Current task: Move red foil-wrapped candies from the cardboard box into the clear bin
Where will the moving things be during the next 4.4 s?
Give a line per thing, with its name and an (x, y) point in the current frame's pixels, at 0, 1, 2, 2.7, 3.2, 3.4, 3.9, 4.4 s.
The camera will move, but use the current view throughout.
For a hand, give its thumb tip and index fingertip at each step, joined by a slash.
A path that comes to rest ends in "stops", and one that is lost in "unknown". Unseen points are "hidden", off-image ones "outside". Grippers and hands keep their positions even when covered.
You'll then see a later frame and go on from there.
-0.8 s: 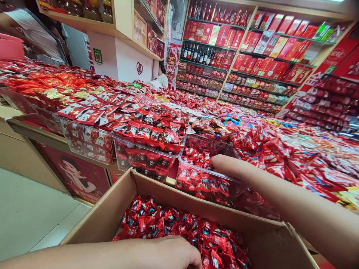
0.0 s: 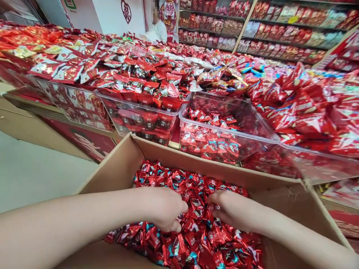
red foil-wrapped candy: hidden (210, 197) (207, 109) hidden hidden hidden hidden hidden
left hand: (181, 230)/(181, 216) (213, 212)/(214, 183) (205, 173)/(209, 186) (209, 193)/(209, 199) (208, 195)/(206, 200) (209, 197)/(206, 200) (204, 202)/(203, 207) (200, 208)/(202, 211)
right hand: (219, 215)/(214, 216) (214, 186)/(216, 187) (214, 110)/(212, 111) (209, 122)/(204, 127) (207, 126)/(201, 132) (211, 127)/(206, 133) (216, 124)/(210, 128) (214, 129)/(208, 129)

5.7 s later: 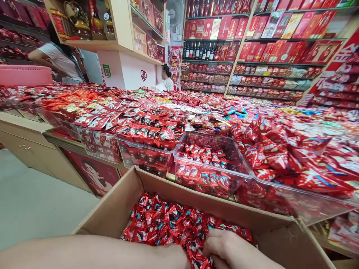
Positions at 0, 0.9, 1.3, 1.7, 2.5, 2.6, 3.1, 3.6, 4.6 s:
red foil-wrapped candy: hidden (213, 217) (211, 218) (222, 164) hidden hidden hidden hidden hidden
red foil-wrapped candy: hidden (201, 241) (200, 243) (198, 241) (197, 249) (196, 249) (197, 223) (201, 211) hidden
red foil-wrapped candy: hidden hidden hidden hidden hidden hidden hidden (189, 221) (187, 237)
left hand: outside (205, 225)/(201, 220) (206, 229)/(202, 222) (204, 232)/(200, 225) (200, 241)/(201, 232) (201, 237)/(201, 228) (199, 208)/(196, 203) (200, 201)/(198, 207) (203, 215)/(199, 218)
right hand: (218, 251)/(207, 258) (217, 226)/(212, 212) (212, 220)/(212, 209) (229, 170)/(225, 158) (212, 169)/(205, 165) (211, 169)/(204, 167) (205, 163)/(204, 165) (204, 219)/(204, 212) (221, 168)/(217, 171)

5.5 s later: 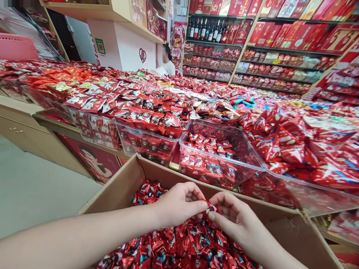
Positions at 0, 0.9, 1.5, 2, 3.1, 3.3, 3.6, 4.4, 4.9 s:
left hand: (210, 204)/(205, 202) (206, 205)/(202, 210) (206, 214)/(203, 218) (206, 218)/(203, 222) outside/(174, 247) (163, 268)/(177, 245) (179, 246)/(182, 233) (206, 200)/(204, 197) (209, 212)/(206, 193)
right hand: (209, 212)/(209, 208) (207, 163)/(201, 157) (223, 165)/(220, 164) (219, 166)/(214, 160) (227, 201)/(225, 206) (211, 250)/(205, 237) (203, 237)/(197, 229) (212, 203)/(208, 195) (210, 207)/(209, 203)

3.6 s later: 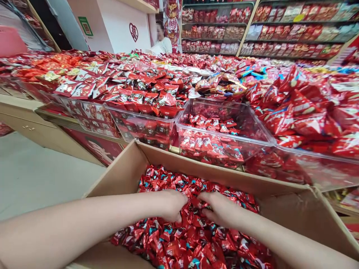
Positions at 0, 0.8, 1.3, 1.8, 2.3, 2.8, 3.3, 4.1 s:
red foil-wrapped candy: hidden (205, 179) (203, 186) (225, 144) (196, 118) (213, 129) (208, 178) (222, 108)
left hand: (182, 220)/(185, 209) (204, 179)/(202, 176) (208, 190)/(205, 172) (199, 172)/(204, 160) (204, 193)/(210, 184) (208, 193)/(213, 174) (209, 185)/(209, 198) (200, 173)/(203, 191)
right hand: (205, 212)/(199, 205) (210, 182)/(207, 174) (208, 185)/(208, 181) (233, 136)/(231, 131) (194, 121)/(194, 121) (211, 119)/(202, 107) (213, 169)/(211, 175) (221, 121)/(222, 112)

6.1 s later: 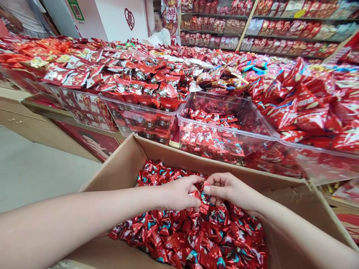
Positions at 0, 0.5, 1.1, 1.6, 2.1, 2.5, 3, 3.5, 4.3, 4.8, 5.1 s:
red foil-wrapped candy: hidden hidden (198, 201) (204, 199) (206, 184) (212, 189) (210, 106) hidden hidden hidden hidden
left hand: (202, 206)/(207, 184) (208, 198)/(202, 200) (199, 215)/(208, 199) (202, 212)/(211, 192) (209, 199)/(212, 162) (214, 200)/(212, 168) (200, 223)/(210, 218) (174, 243)/(194, 214) (201, 214)/(204, 209) (210, 190)/(205, 184) (212, 190)/(207, 187)
right hand: (204, 190)/(206, 192) (207, 184)/(211, 185) (230, 117)/(228, 119) (224, 132)/(222, 134) (215, 182)/(217, 186) (217, 183)/(220, 192) (208, 112)/(210, 117) (212, 134)/(208, 136) (205, 210)/(202, 204) (209, 180)/(209, 176) (212, 181)/(209, 177)

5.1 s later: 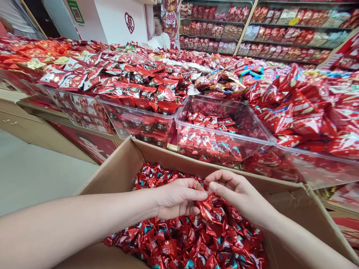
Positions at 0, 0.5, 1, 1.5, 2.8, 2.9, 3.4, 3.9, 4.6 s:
red foil-wrapped candy: (205, 186) (214, 190) (212, 181) hidden hidden hidden hidden hidden hidden
red foil-wrapped candy: (206, 206) (204, 205) (195, 194) (195, 205) (193, 188) (196, 188) (203, 217) (198, 205) (193, 191)
red foil-wrapped candy: hidden hidden hidden hidden (202, 209) (205, 206) (218, 206) (212, 198) (232, 158)
left hand: (210, 195)/(205, 192) (206, 181)/(205, 186) (199, 172)/(202, 186) (204, 186)/(203, 199) (194, 168)/(201, 182) (196, 170)/(200, 179) (215, 201)/(210, 202) (211, 199)/(206, 192) (195, 180)/(199, 179)
right hand: (210, 186)/(207, 182) (213, 183)/(212, 182) (215, 185)/(212, 177) (200, 102)/(201, 97) (201, 221)/(200, 197) (201, 217)/(203, 211) (227, 206)/(210, 194) (218, 193)/(214, 192) (234, 160)/(229, 141)

